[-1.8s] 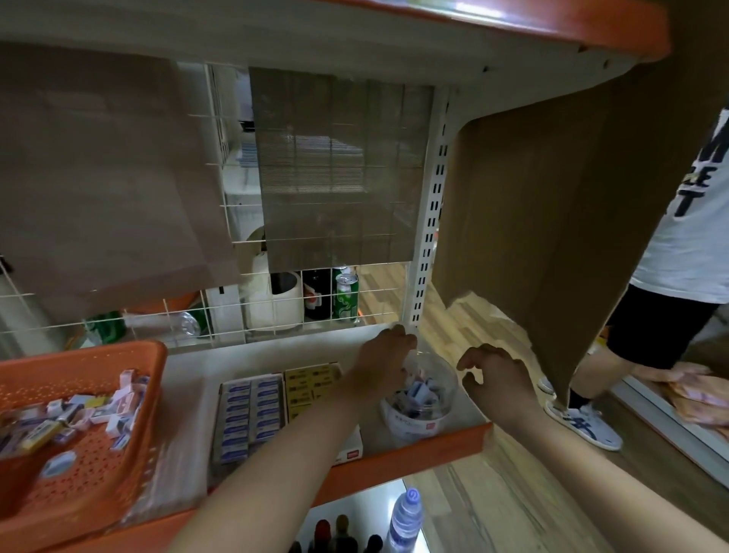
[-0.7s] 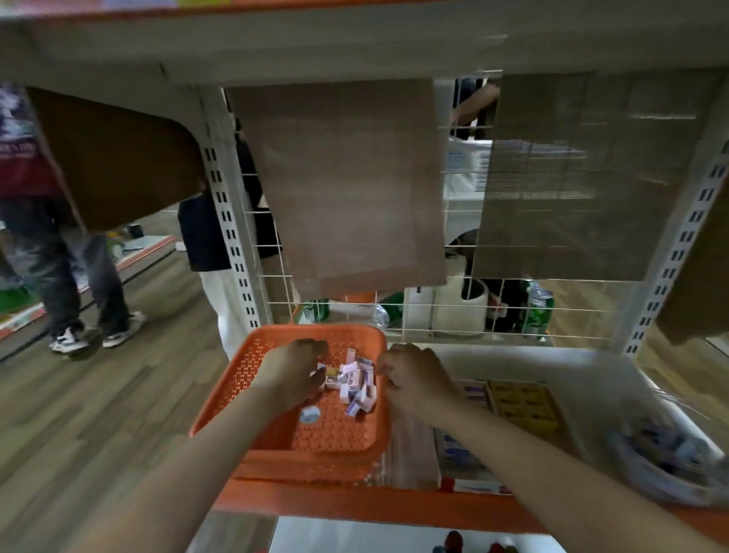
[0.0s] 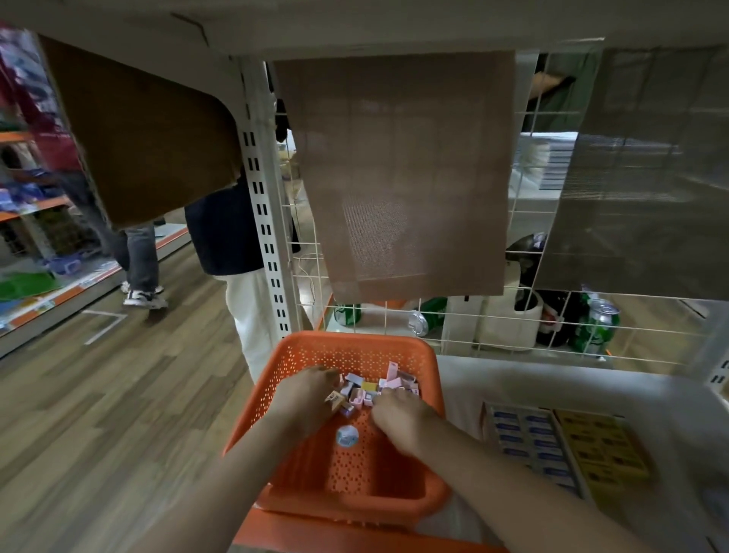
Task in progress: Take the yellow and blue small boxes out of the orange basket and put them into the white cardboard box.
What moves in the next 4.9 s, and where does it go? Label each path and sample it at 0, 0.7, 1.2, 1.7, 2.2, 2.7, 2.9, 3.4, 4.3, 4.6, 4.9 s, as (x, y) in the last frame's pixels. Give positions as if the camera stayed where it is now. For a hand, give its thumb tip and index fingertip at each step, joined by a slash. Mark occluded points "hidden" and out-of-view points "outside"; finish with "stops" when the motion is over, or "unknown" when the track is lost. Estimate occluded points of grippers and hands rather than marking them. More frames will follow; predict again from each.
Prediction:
small yellow box: hidden hidden (340, 396) (464, 405) (537, 462) (516, 460) (515, 460) (502, 458) (502, 459) (518, 457) (560, 467)
small blue and white box: hidden hidden hidden (545, 419) (625, 479) (595, 485) (579, 486) (568, 489) (555, 502) hidden hidden
left hand: (333, 388)/(345, 370) (340, 393)/(333, 393) (348, 392)/(354, 376) (456, 407)/(463, 381) (534, 461)/(535, 434) (516, 459)/(516, 430) (513, 458)/(515, 431) (500, 457)/(506, 427) (501, 454)/(508, 430) (518, 456)/(523, 430) (562, 469)/(557, 439)
right hand: (396, 408)/(386, 402) (383, 415)/(359, 398) (393, 396)/(381, 380) (544, 428)/(532, 411) (622, 485)/(595, 455) (583, 500)/(556, 453) (573, 493)/(554, 474) (567, 496)/(538, 464) (562, 499)/(547, 491) (552, 483)/(540, 433) (560, 486)/(570, 463)

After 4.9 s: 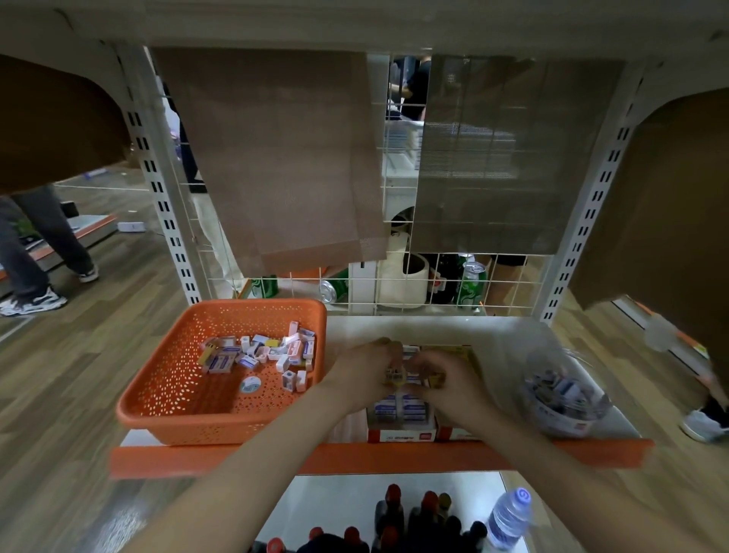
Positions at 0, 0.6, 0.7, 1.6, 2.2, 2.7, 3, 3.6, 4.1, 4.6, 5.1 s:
small yellow box: (396, 374) (457, 354) (465, 361) (474, 369) (463, 388) (465, 393) (462, 391) (464, 392) hidden hidden hidden
left hand: (400, 377)/(400, 357) (435, 377)/(442, 352) (434, 378)/(440, 357) (438, 396)/(439, 367) (436, 403)/(434, 378) (436, 405)/(435, 380) (435, 405)/(433, 381) (420, 383)/(427, 356) (250, 342)/(255, 334) (229, 366)/(237, 360) (237, 356)/(245, 352)
right hand: (401, 390)/(403, 370) (455, 369)/(458, 353) (461, 380)/(459, 360) (459, 376)/(464, 373) (466, 385)/(458, 383) (469, 379)/(459, 372) (466, 389)/(458, 388) (475, 368)/(477, 375) (314, 350)/(315, 354) (293, 365)/(288, 365) (275, 365)/(278, 348)

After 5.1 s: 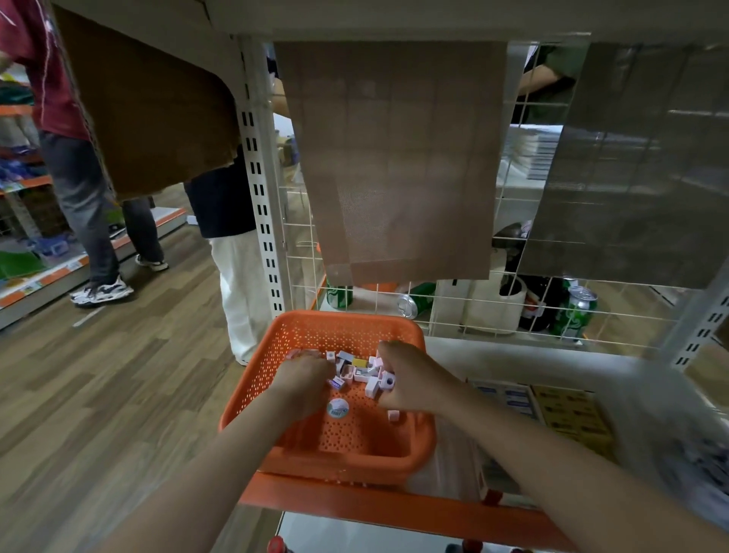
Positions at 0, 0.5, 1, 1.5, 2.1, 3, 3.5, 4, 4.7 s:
small white box with dark label: (387, 380) (385, 387) (400, 374) (552, 393) outside hidden hidden hidden hidden
small blue and white box: hidden hidden hidden (474, 370) (596, 412) (574, 416) (556, 442) (512, 478) hidden
left hand: (329, 376)/(334, 372) (336, 380)/(345, 371) (352, 370)/(348, 368) (476, 371)/(469, 361) (606, 410)/(599, 391) (582, 413)/(604, 351) (528, 423)/(531, 386) (485, 432)/(487, 422) (479, 428)/(484, 427)
right hand: (374, 395)/(381, 376) (381, 399)/(385, 380) (399, 383)/(396, 370) (545, 403)/(552, 395) outside (569, 420)/(561, 400) (561, 456)/(554, 437) (521, 477)/(513, 464) (499, 467)/(497, 471)

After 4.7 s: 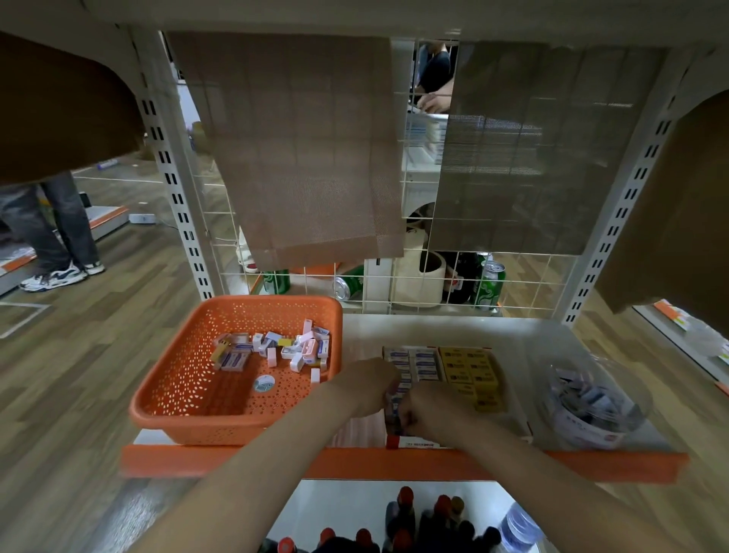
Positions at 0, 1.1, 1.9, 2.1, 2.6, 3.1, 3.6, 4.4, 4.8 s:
small white box with dark label: hidden hidden (306, 351) (304, 352) (311, 344) (371, 332) (544, 354) hidden hidden
small pink box: hidden hidden hidden hidden (274, 358) (317, 340) (405, 350) (449, 363) (467, 369)
left hand: (385, 386)/(392, 384) (249, 346)/(257, 339) (279, 360)/(274, 339) (269, 354)/(277, 336) (278, 364)/(283, 350) (327, 347)/(336, 326) (411, 360)/(422, 335) (445, 368)/(470, 328) (466, 375)/(485, 315)
right hand: (402, 416)/(403, 421) (309, 354)/(304, 349) (304, 355)/(296, 338) (303, 360)/(295, 341) (311, 348)/(296, 332) (378, 337)/(355, 323) (549, 361)/(527, 348) (545, 374)/(530, 350) (463, 378)/(462, 358)

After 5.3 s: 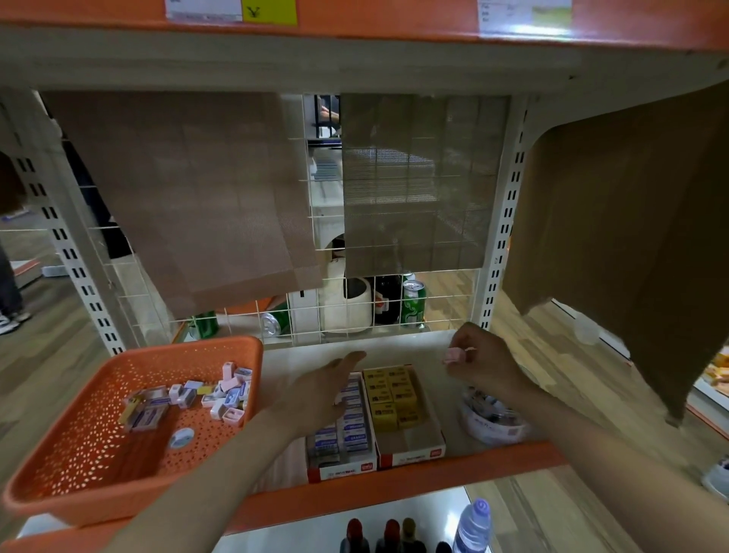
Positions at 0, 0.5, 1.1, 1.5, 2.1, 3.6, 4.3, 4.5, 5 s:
small pink box: (457, 356) (481, 374) hidden hidden hidden hidden hidden hidden hidden
small pink and white box: hidden hidden hidden hidden hidden (289, 368) (497, 363) (512, 368) hidden
small white box with dark stripe: hidden hidden hidden hidden hidden (249, 373) (393, 381) (400, 383) (406, 383)
left hand: (349, 395)/(364, 340) (351, 395)/(366, 347) (264, 376)/(274, 362) (164, 404)/(176, 401) (185, 409)/(189, 409) (244, 373)/(258, 359) (394, 380)/(402, 362) (401, 384)/(409, 364) (407, 384)/(416, 337)
right hand: (449, 369)/(454, 357) (485, 385)/(484, 368) (326, 364)/(323, 355) (217, 394)/(221, 385) (222, 404)/(220, 387) (294, 372)/(278, 362) (498, 372)/(488, 358) (514, 369)/(504, 358) (428, 393)/(425, 368)

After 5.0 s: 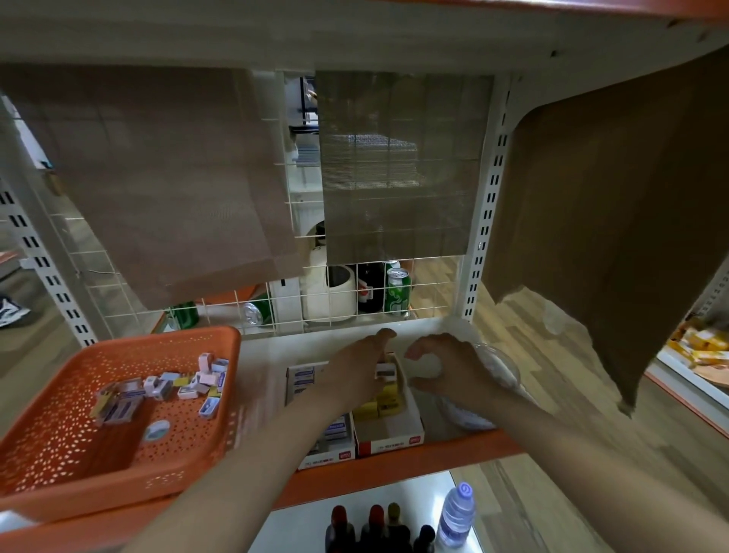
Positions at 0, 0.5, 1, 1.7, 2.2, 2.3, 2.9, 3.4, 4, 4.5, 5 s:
small white box with dark stripe: (385, 371) (452, 351) hidden hidden hidden hidden hidden hidden hidden hidden hidden
small white box with dark blue label: hidden hidden hidden hidden hidden hidden (179, 389) (174, 392) (197, 365) (348, 346) (475, 349)
small pale white box: hidden hidden hidden hidden hidden hidden hidden hidden (150, 373) (286, 351) (389, 356)
left hand: (386, 372)/(396, 324) (385, 369)/(391, 338) (371, 371)/(379, 347) (221, 349)/(233, 327) (127, 390)/(137, 367) (126, 389)/(137, 370) (144, 382)/(151, 368) (157, 381)/(153, 369) (159, 373)/(166, 359) (291, 351)/(293, 342) (393, 360)/(394, 345)
right hand: (407, 380)/(405, 356) (452, 354)/(451, 344) (469, 342)/(467, 329) (246, 347)/(240, 336) (199, 390)/(194, 393) (198, 394)/(194, 399) (179, 395)/(166, 384) (178, 394)/(163, 389) (200, 369)/(189, 362) (343, 350)/(340, 339) (478, 354)/(467, 341)

